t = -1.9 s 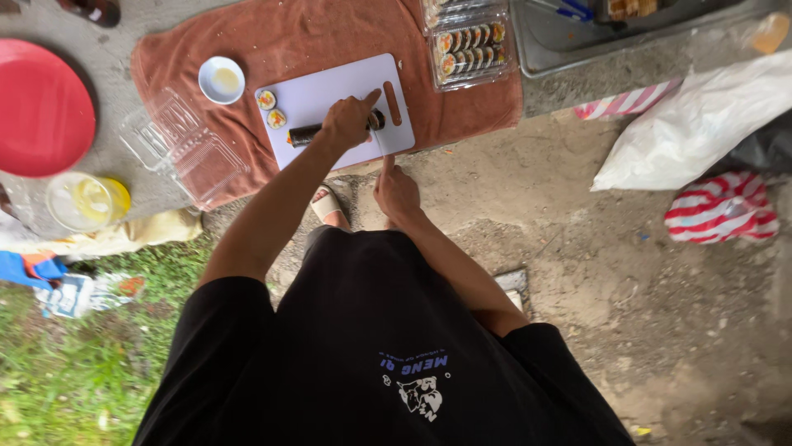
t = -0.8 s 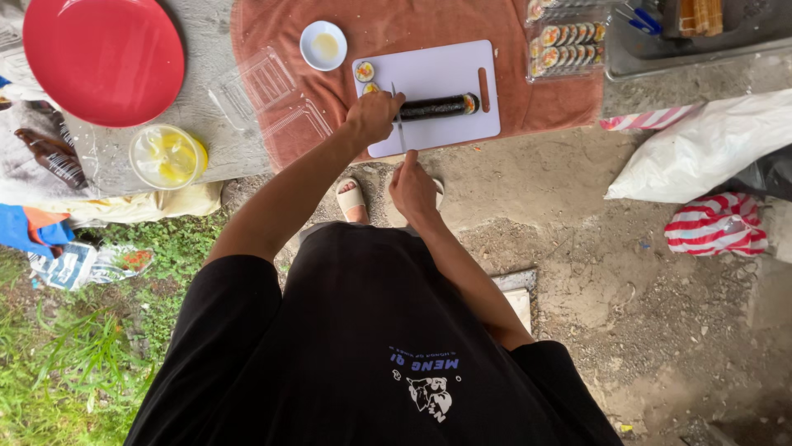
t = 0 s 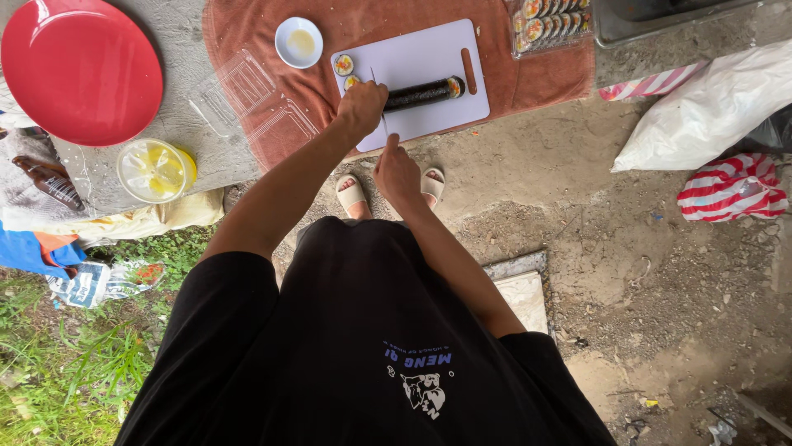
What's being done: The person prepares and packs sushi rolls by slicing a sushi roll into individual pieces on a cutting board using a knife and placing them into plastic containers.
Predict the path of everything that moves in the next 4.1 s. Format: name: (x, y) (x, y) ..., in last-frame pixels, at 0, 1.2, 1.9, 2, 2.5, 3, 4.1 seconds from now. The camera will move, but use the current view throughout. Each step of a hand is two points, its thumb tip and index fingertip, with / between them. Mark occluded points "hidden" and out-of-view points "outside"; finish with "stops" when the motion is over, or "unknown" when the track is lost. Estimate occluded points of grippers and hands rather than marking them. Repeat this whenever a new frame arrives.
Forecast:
knife with blue handle: (382, 118) (379, 111) (408, 144) (429, 111) (463, 30) (468, 35) (468, 35)
long seaweed sushi roll: (411, 97) (411, 100) (428, 89) stops
sushi end piece: hidden hidden (375, 108) (375, 108) (393, 103) (395, 103) (282, 108)
sushi end piece: (454, 87) (454, 87) (454, 87) (454, 87) (454, 87) (496, 54) (336, 72)
left hand: (370, 108)/(375, 100) (374, 109)/(376, 100) (378, 132)/(382, 73) (380, 133)/(379, 73) (396, 119)/(393, 90) (403, 114)/(392, 91) (281, 120)/(276, 109)
right hand: (381, 155)/(393, 143) (379, 146)/(391, 132) (421, 187)/(431, 171) (441, 150)/(449, 131) (488, 58)/(478, 37) (492, 74)/(485, 46) (350, 85)/(340, 63)

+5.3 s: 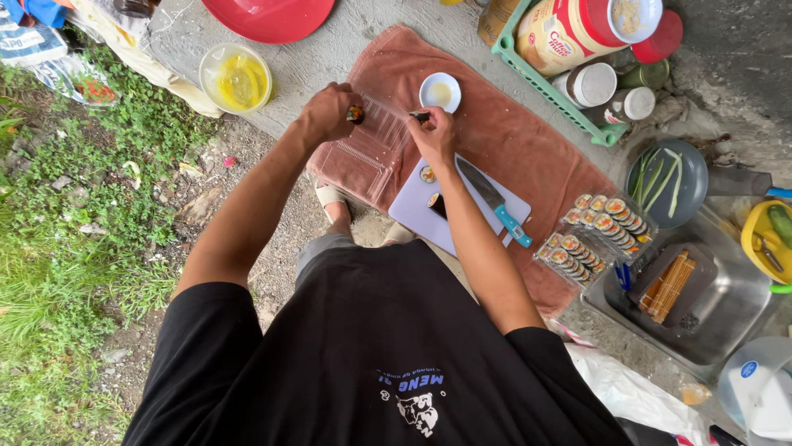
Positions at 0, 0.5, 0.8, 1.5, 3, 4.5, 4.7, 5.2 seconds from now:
sushi end piece: (355, 114) (359, 121) (362, 126) (391, 125) (407, 97) stops
sushi end piece: (421, 116) (420, 121) (401, 127) (402, 118) (420, 83) stops
clear plastic clamshell container: (369, 146) (368, 140) (370, 145) (430, 157) (396, 159) (434, 129) stops
clear container full of sushi slices: (613, 224) (613, 224) (613, 224) (613, 224) (613, 224) (679, 241) stops
left hand: (336, 121)/(359, 109) (350, 130)/(367, 114) (365, 137)/(371, 90) (400, 131)/(405, 102) (378, 126)/(380, 105) (616, 226)/(617, 215) (615, 224)/(615, 212) (608, 216)/(609, 209)
right hand: (409, 118)/(420, 111) (408, 126)/(418, 112) (393, 133)/(404, 119) (404, 133)/(423, 119) (412, 135)/(408, 117) (656, 272)/(674, 251) (658, 271)/(672, 251) (643, 253)/(668, 238)

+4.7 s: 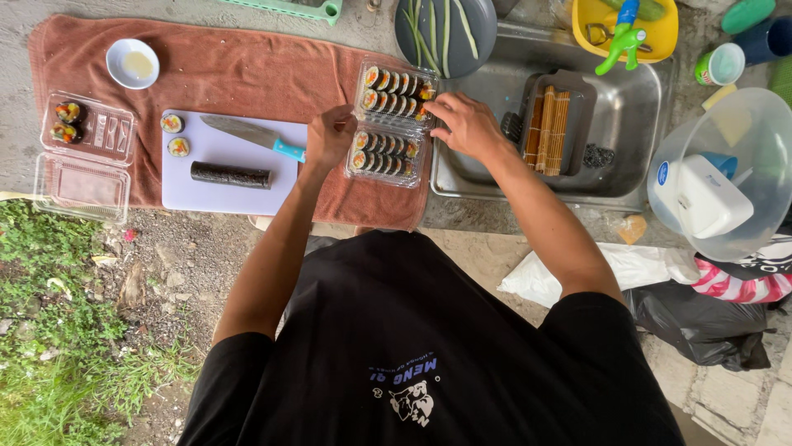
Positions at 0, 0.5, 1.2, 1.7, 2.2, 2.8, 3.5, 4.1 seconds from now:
clear container full of sushi slices: (396, 95) (399, 93) (404, 88) (405, 91) (404, 91) (402, 92) (404, 93) (416, 103)
left hand: (352, 119)/(350, 105) (350, 114)/(352, 104) (360, 116)/(363, 111) (360, 117)/(365, 112) (363, 120)/(366, 114) (363, 119)/(367, 116) (359, 121)/(365, 119) (364, 123)/(370, 124)
right hand: (434, 136)/(428, 106) (388, 131)/(389, 99) (368, 124)/(380, 98) (368, 126)/(378, 99) (367, 125)/(378, 98) (367, 124)/(378, 98) (361, 125)/(364, 115) (372, 136)/(378, 119)

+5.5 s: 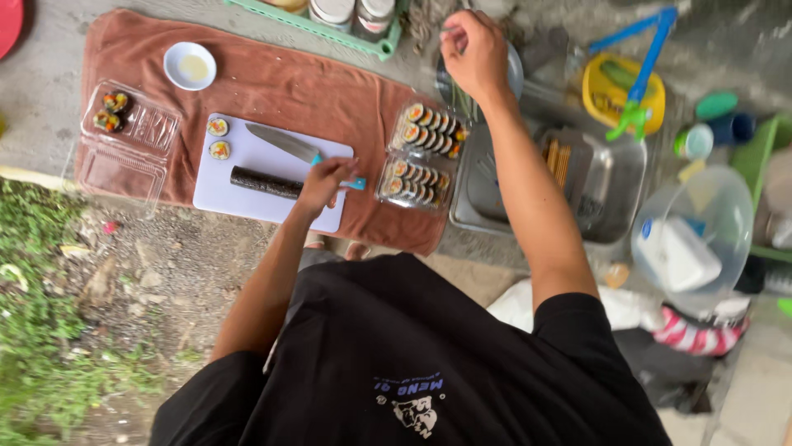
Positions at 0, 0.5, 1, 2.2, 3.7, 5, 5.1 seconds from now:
clear container full of sushi slices: (429, 130) (429, 130) (429, 130) (429, 130) (429, 130) (413, 137) (413, 138)
left hand: (348, 167)/(352, 168) (291, 222)/(299, 216) (218, 196)/(228, 189) (245, 188)/(253, 183) (310, 215)/(317, 209) (395, 80)/(387, 77) (393, 85)/(391, 79)

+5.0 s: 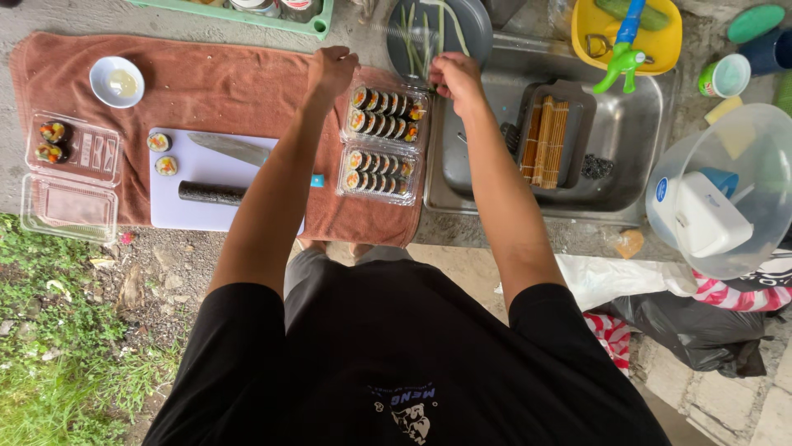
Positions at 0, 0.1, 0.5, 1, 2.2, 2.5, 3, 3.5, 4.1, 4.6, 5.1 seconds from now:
left hand: (354, 53)/(347, 49) (352, 61)/(351, 52) (336, 95)/(348, 95) (355, 79)/(355, 85) (350, 83)/(351, 90) (342, 118)/(344, 124) (351, 132)/(349, 132) (358, 124)/(351, 129) (356, 126)/(355, 126) (350, 132)/(352, 129) (346, 133)/(349, 126)
right hand: (438, 58)/(436, 58) (440, 60)/(437, 55) (438, 116)/(430, 114) (427, 100)/(425, 103) (420, 142)/(418, 145) (419, 144)/(416, 146) (420, 144)/(417, 146) (422, 143)/(420, 146) stops

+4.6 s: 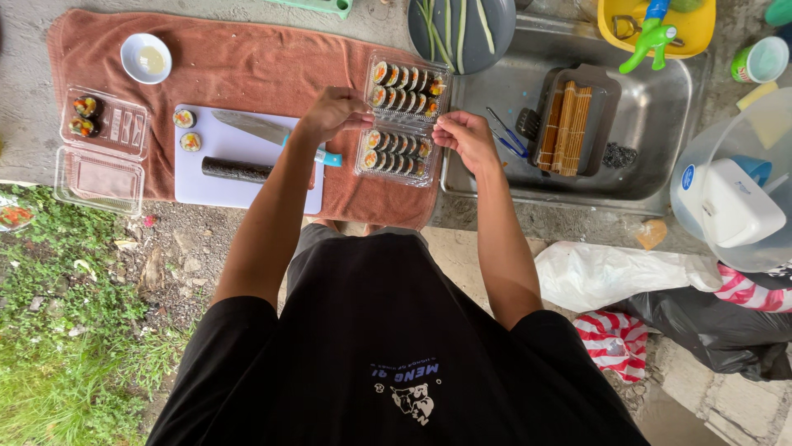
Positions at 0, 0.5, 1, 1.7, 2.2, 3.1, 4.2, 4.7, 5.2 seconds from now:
left hand: (365, 107)/(367, 105) (361, 108)/(364, 101) (353, 100)/(357, 99) (361, 104)/(361, 109) (357, 110)/(359, 108) (361, 97)/(362, 101) (358, 100)/(359, 100) (353, 97)/(350, 94) (364, 99)/(366, 102)
right hand: (441, 119)/(439, 121) (442, 117)/(439, 119) (438, 112)/(453, 99) (422, 100)/(429, 92) (421, 103)/(428, 97) (420, 106)/(429, 98) (429, 101)/(439, 96) (429, 102)/(441, 94) (449, 102)/(449, 100)

